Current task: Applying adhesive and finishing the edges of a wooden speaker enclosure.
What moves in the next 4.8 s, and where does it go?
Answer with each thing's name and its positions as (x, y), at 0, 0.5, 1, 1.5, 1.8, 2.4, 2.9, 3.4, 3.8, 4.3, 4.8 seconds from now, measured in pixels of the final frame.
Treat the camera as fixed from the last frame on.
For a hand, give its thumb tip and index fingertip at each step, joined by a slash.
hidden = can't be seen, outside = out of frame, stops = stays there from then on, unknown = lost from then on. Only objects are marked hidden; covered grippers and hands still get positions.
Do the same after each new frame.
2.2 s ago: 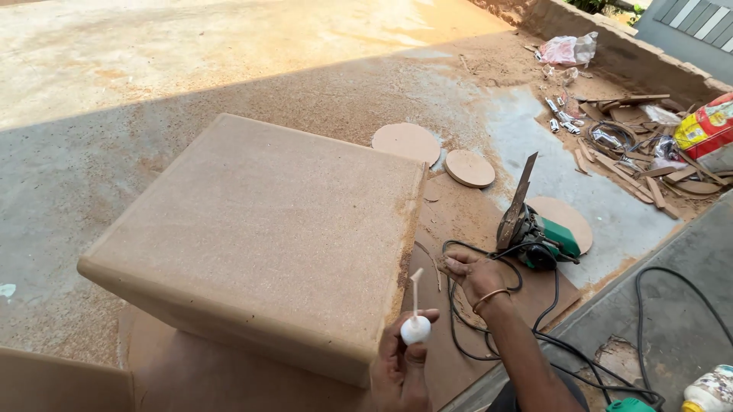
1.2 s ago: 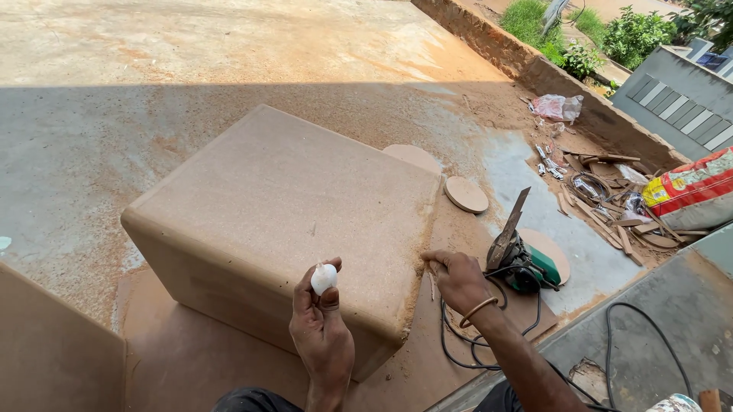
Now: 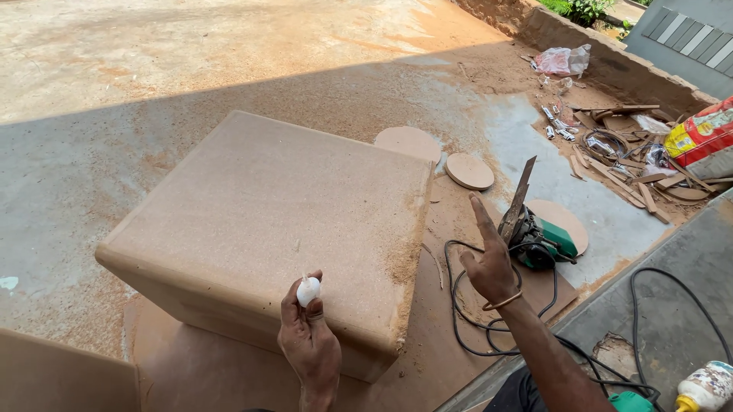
small white glue bottle: (308, 291) (307, 291) (309, 288) (308, 286) (308, 288) (306, 298) (306, 300) (307, 301) (306, 302) (308, 302) (328, 309)
left hand: (316, 298)/(308, 280) (315, 297)/(306, 277) (317, 295)/(308, 277) (317, 294)/(309, 276) (316, 295)/(310, 276) (315, 304)/(306, 284) (315, 306)/(306, 286) (314, 306)/(307, 287) (314, 307)/(305, 287) (316, 308)/(307, 288) (335, 315)/(329, 292)
right hand: (464, 256)/(470, 201) (427, 297)/(388, 276) (456, 281)/(407, 241) (448, 294)/(404, 260) (461, 284)/(462, 248) (451, 345)/(442, 339) (451, 348)/(445, 358) (442, 348)/(453, 372) (439, 352)/(432, 365) (456, 351)/(436, 339) (457, 360)/(443, 346)

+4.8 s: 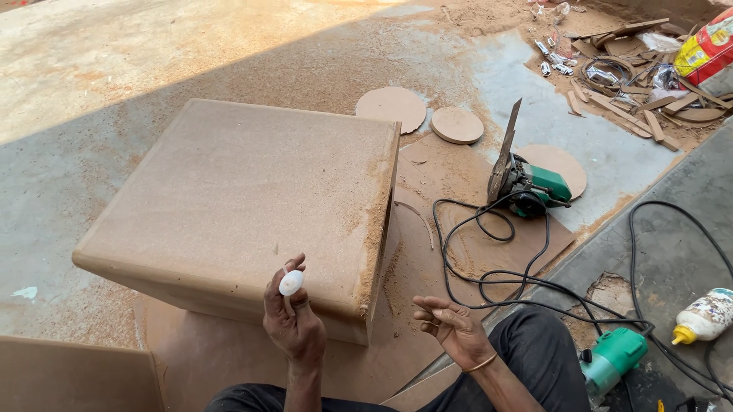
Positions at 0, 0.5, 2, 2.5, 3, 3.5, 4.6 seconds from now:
small white glue bottle: (291, 283) (465, 326) (491, 302) (524, 301) (516, 303) (515, 304) (448, 354)
left hand: (299, 287)/(291, 267) (464, 329)/(462, 313) (305, 290)/(257, 268) (462, 339)/(434, 300) (457, 350)/(435, 308) (427, 303)/(405, 248) (458, 362)/(439, 334)
right hand: (440, 310)/(426, 299) (469, 342)/(462, 304) (487, 306)/(487, 292) (521, 305)/(523, 291) (511, 306)/(514, 292) (511, 308)/(514, 293) (465, 348)/(468, 335)

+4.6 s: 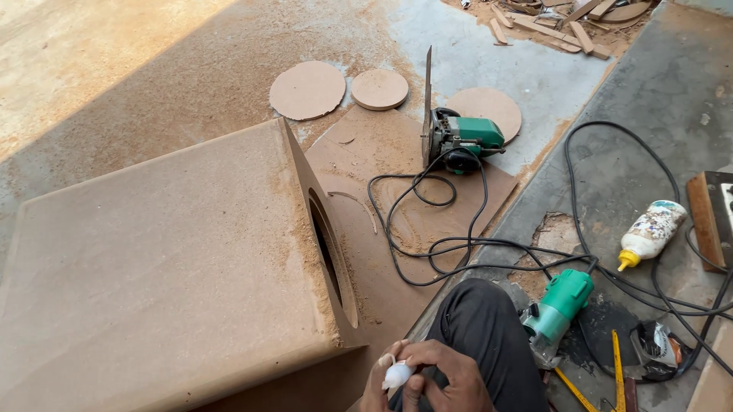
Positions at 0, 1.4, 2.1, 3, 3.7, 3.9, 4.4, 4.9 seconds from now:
small white glue bottle: (397, 375) (223, 299) (219, 307) (377, 311) (382, 291) stops
left hand: (414, 376)/(392, 348) (238, 296)/(223, 279) (234, 304)/(221, 286) (370, 316)/(374, 288) (376, 297)/(411, 296) (373, 298)/(410, 286) (371, 298)/(409, 281) (374, 299)/(413, 285)
right hand: (409, 371)/(410, 356) (388, 241)/(386, 239) (379, 322)/(342, 300) (406, 331)/(404, 296) (383, 304)/(373, 278) (377, 304)/(364, 278) stops

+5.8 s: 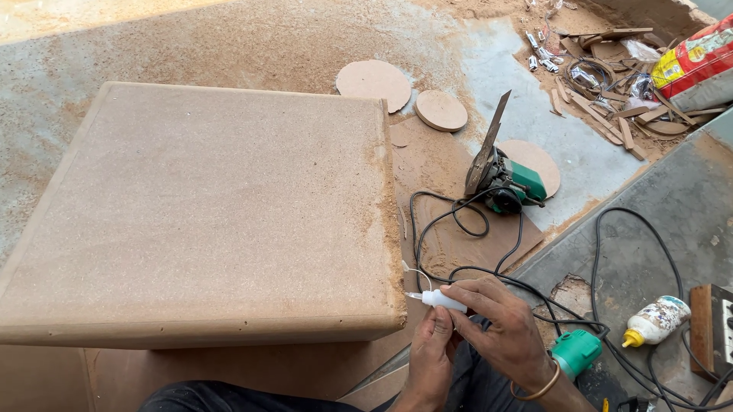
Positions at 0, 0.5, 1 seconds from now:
small white glue bottle: (443, 301) (457, 308) (264, 285)
left hand: (439, 306)/(466, 304) (458, 314)/(461, 298) (277, 280)/(266, 273)
right hand: (448, 314)/(446, 285) (479, 309)/(474, 282) (432, 283)/(442, 273)

